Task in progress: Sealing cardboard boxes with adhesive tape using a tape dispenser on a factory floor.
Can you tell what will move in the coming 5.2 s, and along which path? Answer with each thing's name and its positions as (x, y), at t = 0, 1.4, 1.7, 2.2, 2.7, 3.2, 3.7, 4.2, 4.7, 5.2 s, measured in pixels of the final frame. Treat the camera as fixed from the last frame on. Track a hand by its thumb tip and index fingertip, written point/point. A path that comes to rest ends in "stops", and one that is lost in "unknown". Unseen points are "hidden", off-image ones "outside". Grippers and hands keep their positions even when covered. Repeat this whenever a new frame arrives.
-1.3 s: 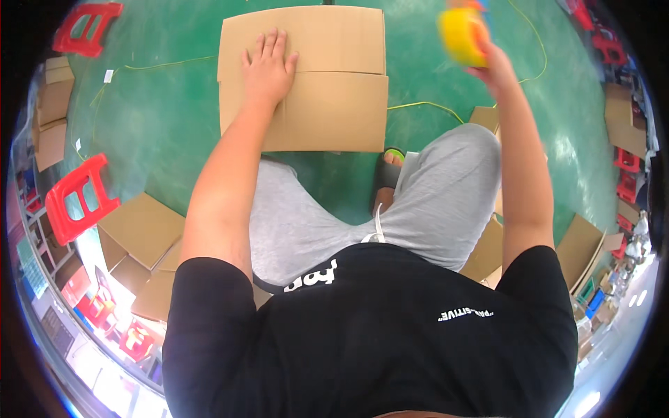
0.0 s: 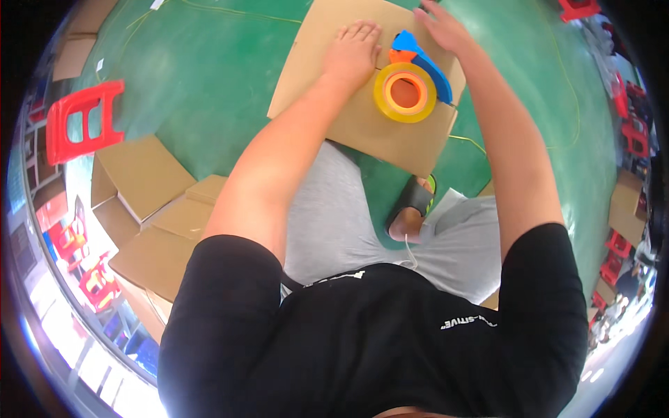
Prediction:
blue and orange tape dispenser with yellow tape roll: (410, 79) (410, 79) (410, 79) (410, 79) (401, 82) (402, 60) (399, 76) (392, 70) (391, 75) (347, 63)
left hand: (373, 47)/(372, 27) (329, 32)/(284, 35) (328, 31)/(286, 38) (332, 31)/(293, 23) (336, 38)/(317, 17) (330, 35)/(312, 16) (334, 36)/(310, 15) (351, 51)/(357, 59) (259, 30)/(262, 34) (269, 47)/(266, 53)
right hand: (419, 14)/(431, 5) (468, 88)/(460, 84) (462, 47)/(452, 45) (449, 42)/(459, 32) (410, 85)/(431, 74) (418, 76)/(428, 47) (419, 95)/(415, 66) (418, 92)/(411, 63) (421, 96)/(399, 63) (387, 79)/(358, 56)

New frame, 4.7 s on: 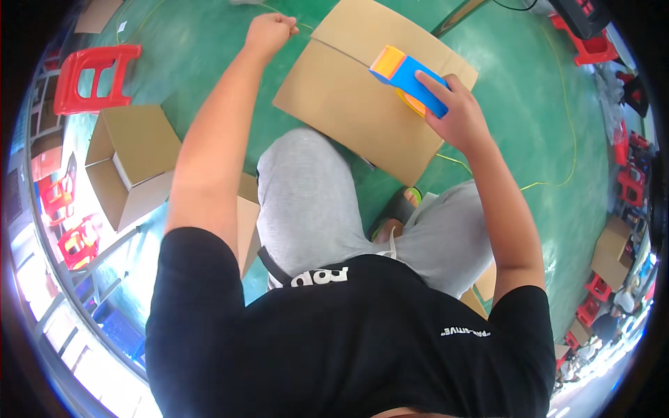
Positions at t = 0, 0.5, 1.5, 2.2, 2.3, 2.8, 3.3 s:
blue and orange tape dispenser with yellow tape roll: (409, 80) (375, 64) (483, 140) (482, 151) (478, 151) (463, 143) hidden
brown cardboard box with closed flaps: (374, 82) (374, 82) (397, 94) (396, 95) (403, 95) (447, 122) (435, 119)
left hand: (297, 19)/(298, 23) (299, 38)/(294, 44) (350, 16)/(325, 27) (344, 15)/(316, 23) (345, 16)/(320, 14) (443, 111)/(452, 103) (451, 137)/(444, 126)
right hand: (430, 109)/(417, 75) (403, 87)/(382, 61) (496, 165)/(486, 137) (488, 176)/(483, 151) (482, 175)/(479, 152) (468, 162)/(461, 143) (522, 188)/(533, 178)

